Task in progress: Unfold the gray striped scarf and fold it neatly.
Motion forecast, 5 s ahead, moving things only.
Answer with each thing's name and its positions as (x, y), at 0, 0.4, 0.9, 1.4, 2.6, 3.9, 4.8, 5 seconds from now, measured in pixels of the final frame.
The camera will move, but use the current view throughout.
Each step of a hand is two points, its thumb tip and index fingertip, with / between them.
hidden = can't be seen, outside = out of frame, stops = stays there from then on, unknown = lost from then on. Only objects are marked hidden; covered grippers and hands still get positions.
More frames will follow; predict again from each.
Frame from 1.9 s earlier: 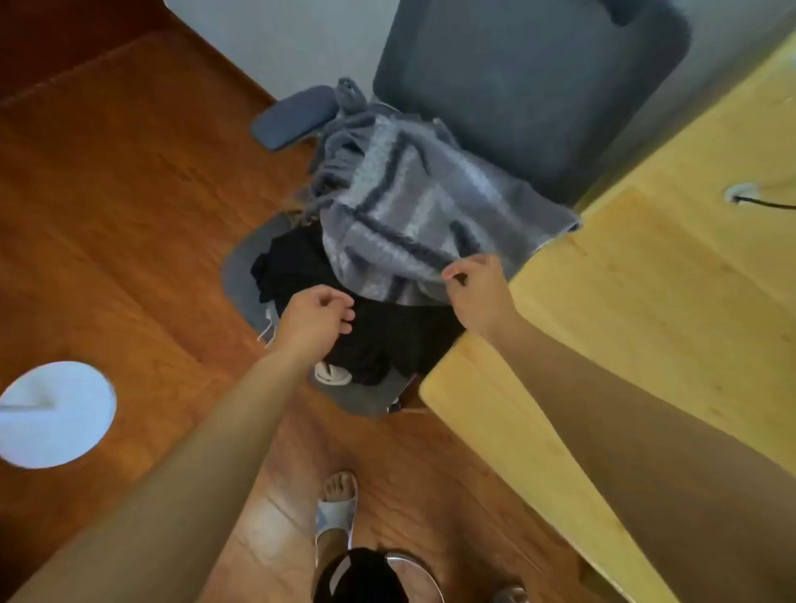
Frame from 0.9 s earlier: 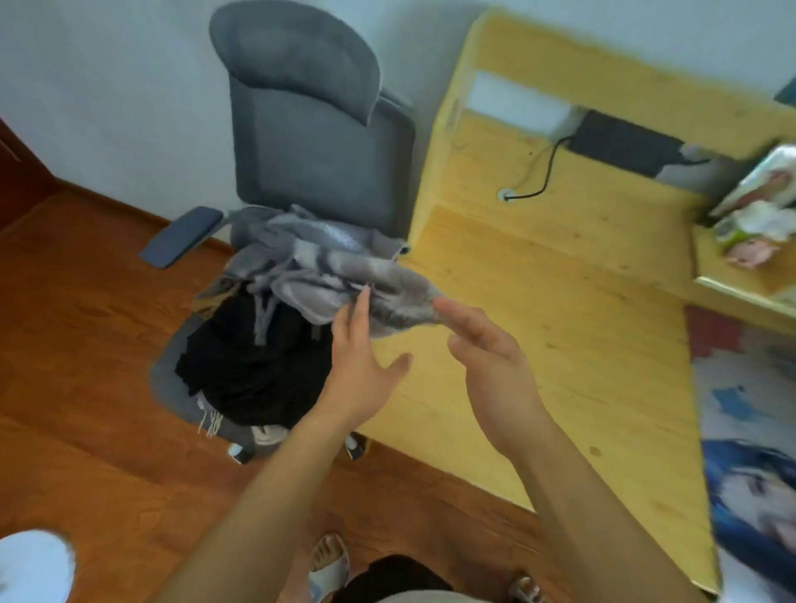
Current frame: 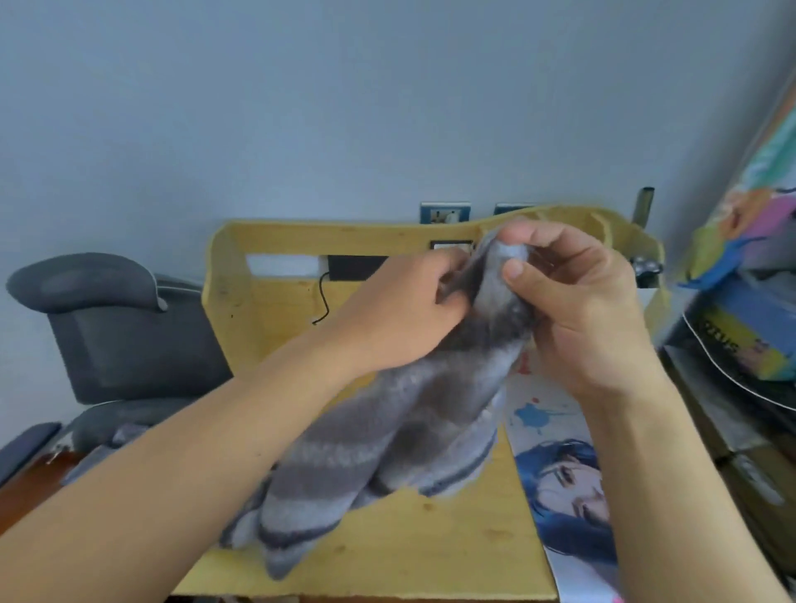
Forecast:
gray striped scarf: (398, 416) (390, 381) (344, 340) (352, 390) (267, 438) (392, 428) (371, 388) (391, 387)
left hand: (478, 287)/(481, 298) (391, 181)/(403, 200) (178, 136)/(185, 140) (273, 354)/(260, 325) (100, 310)/(107, 304) (360, 297)/(333, 301) (165, 258)/(158, 261) (205, 261)/(200, 270)
right hand: (507, 266)/(507, 239) (471, 281)/(450, 247) (532, 243)/(518, 229) (526, 423)/(550, 423) (420, 335)/(409, 350) (515, 308)/(513, 315) (585, 486)/(575, 486) (603, 335)/(600, 339)

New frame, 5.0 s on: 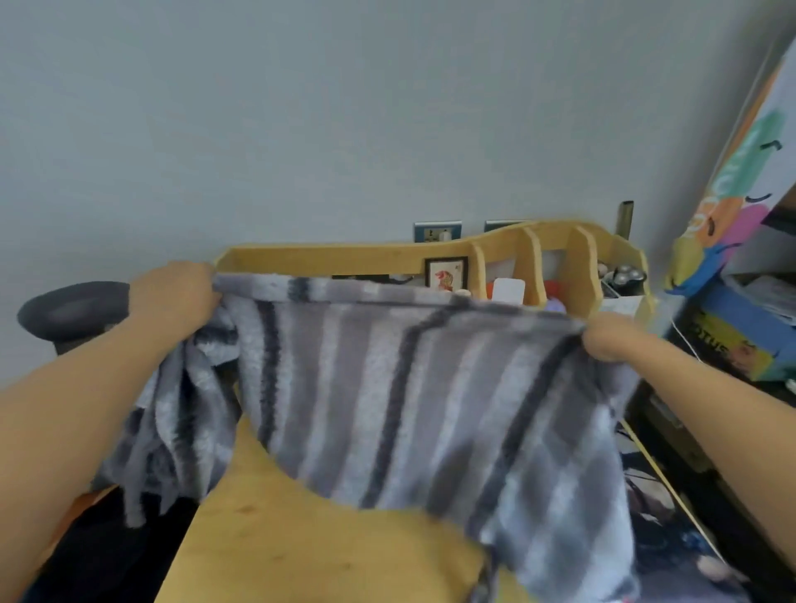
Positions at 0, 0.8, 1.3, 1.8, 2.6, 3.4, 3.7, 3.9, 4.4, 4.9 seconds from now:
gray striped scarf: (392, 398) (430, 473) (422, 512) (420, 520) (447, 505) (411, 525) (409, 513) (402, 526) (391, 515) (369, 489)
left hand: (213, 285)/(209, 294) (307, 507)/(318, 470) (337, 546)/(339, 504) (391, 558)/(386, 513) (205, 525)/(230, 473) outside/(271, 545) (290, 598)/(293, 554) (224, 580)/(207, 563) outside (59, 420)/(68, 422)
right hand: (591, 341)/(588, 345) (659, 545)/(655, 514) (626, 507)/(636, 485) (612, 469)/(603, 448) (431, 557)/(438, 513) (467, 553)/(458, 507) (511, 544)/(515, 528) (451, 514)/(448, 489) (419, 544)/(419, 514) (393, 547)/(410, 521)

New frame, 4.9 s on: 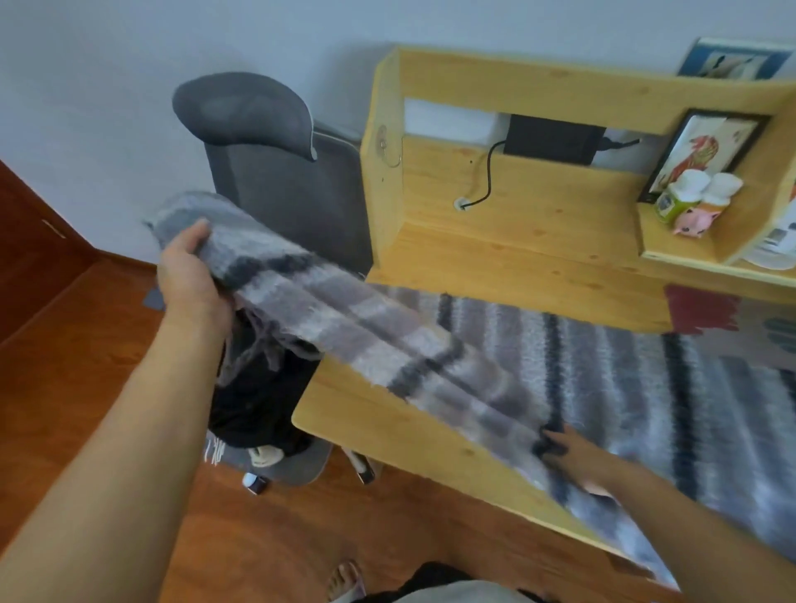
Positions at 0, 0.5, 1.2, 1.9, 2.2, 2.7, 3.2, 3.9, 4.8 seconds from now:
gray striped scarf: (485, 379) (487, 411) (488, 419) (506, 414) (506, 414) (518, 414) (526, 425) (431, 394) (422, 402)
left hand: (221, 228)/(227, 233) (225, 396)/(224, 403) (382, 367)/(371, 343) (512, 438)/(499, 401) (584, 494)/(583, 450) (585, 505)/(581, 455) (583, 506)/(578, 462) (502, 425)/(477, 418) (377, 472)/(373, 477)
right hand: (526, 458)/(542, 435) (526, 458)/(532, 418) (574, 497)/(580, 451) outside outside outside outside (645, 530)/(637, 504) (637, 508)/(648, 479)

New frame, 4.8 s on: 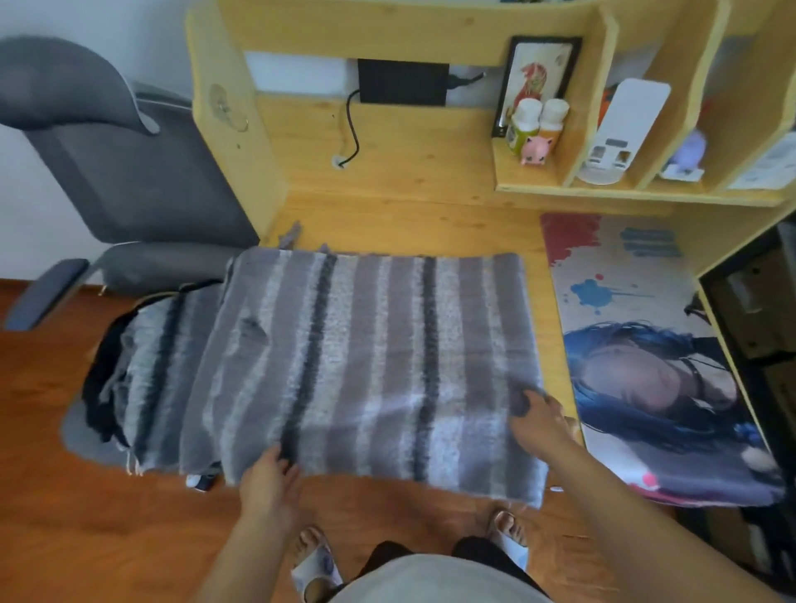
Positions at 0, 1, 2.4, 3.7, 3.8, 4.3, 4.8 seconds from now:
gray striped scarf: (348, 367) (383, 369) (388, 335) (399, 327) (402, 332) (398, 333) (403, 339)
left hand: (279, 443)/(283, 448) (364, 395)/(347, 362) (335, 402)/(323, 370) (342, 329)/(329, 302) (343, 304)/(329, 282) (324, 257)/(315, 264) (320, 329)/(315, 324)
right hand: (516, 416)/(527, 390) (536, 431)/(556, 407) (492, 342)/(476, 313) (472, 349)/(480, 308) (470, 324)/(476, 288) (485, 256)/(490, 248) (495, 281)/(481, 278)

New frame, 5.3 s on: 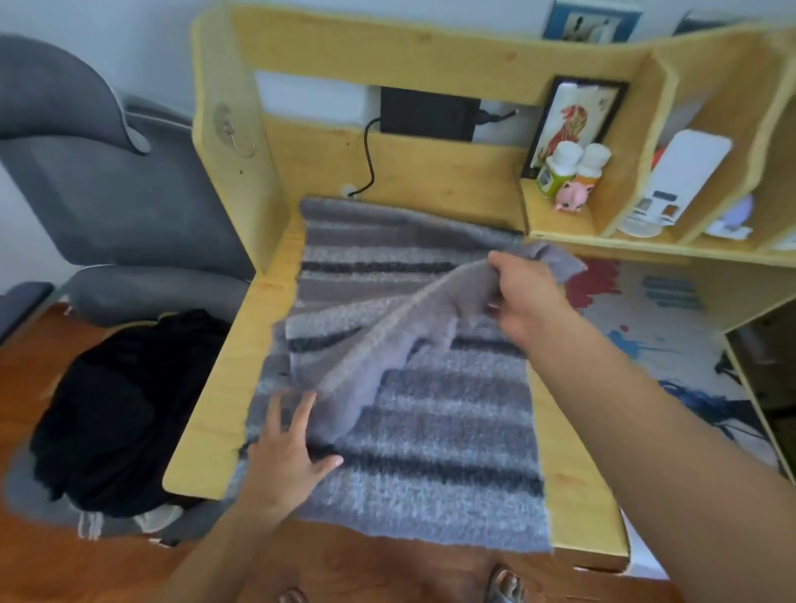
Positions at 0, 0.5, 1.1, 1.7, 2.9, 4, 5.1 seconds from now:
gray striped scarf: (404, 367) (404, 398) (403, 399) (406, 403) (407, 399) (402, 423) (424, 313)
left hand: (341, 454)/(311, 390) (293, 426)/(304, 389) (312, 351)/(294, 367) (320, 354)/(337, 366) (338, 422)/(299, 385) (335, 421)/(306, 383) (236, 44)/(218, 33)
right hand: (487, 257)/(492, 257) outside (482, 475)/(490, 436) (490, 491)/(504, 450) (475, 429)/(509, 390) (575, 421)/(547, 399) (705, 140)/(684, 154)

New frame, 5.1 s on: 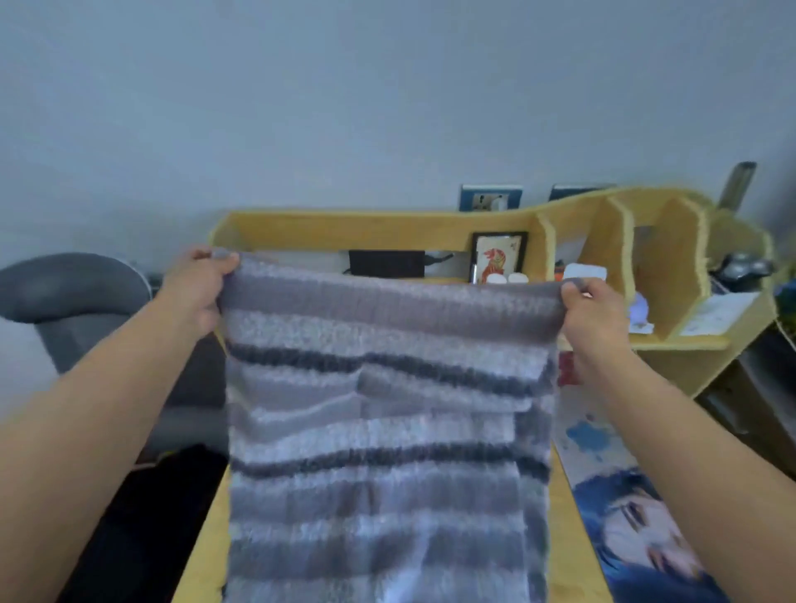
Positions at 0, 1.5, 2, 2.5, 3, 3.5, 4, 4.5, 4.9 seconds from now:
gray striped scarf: (388, 435) (372, 429) (385, 429) (386, 430) (384, 334) (381, 467) (379, 523) (394, 520) (392, 516)
left hand: (239, 258)/(227, 255) (37, 90)/(8, 54) (108, 186)/(84, 168) (131, 252)/(133, 270) (192, 88)/(200, 88) (208, 288)/(212, 285) (223, 392)/(207, 393) outside (259, 557)/(256, 568)
right hand: (566, 284)/(555, 294) (690, 105)/(635, 102) (628, 186)/(614, 163) (581, 225)/(576, 232) (549, 96)/(537, 104) (534, 271)/(513, 270) (538, 346)/(538, 359) outside (528, 552)/(538, 557)

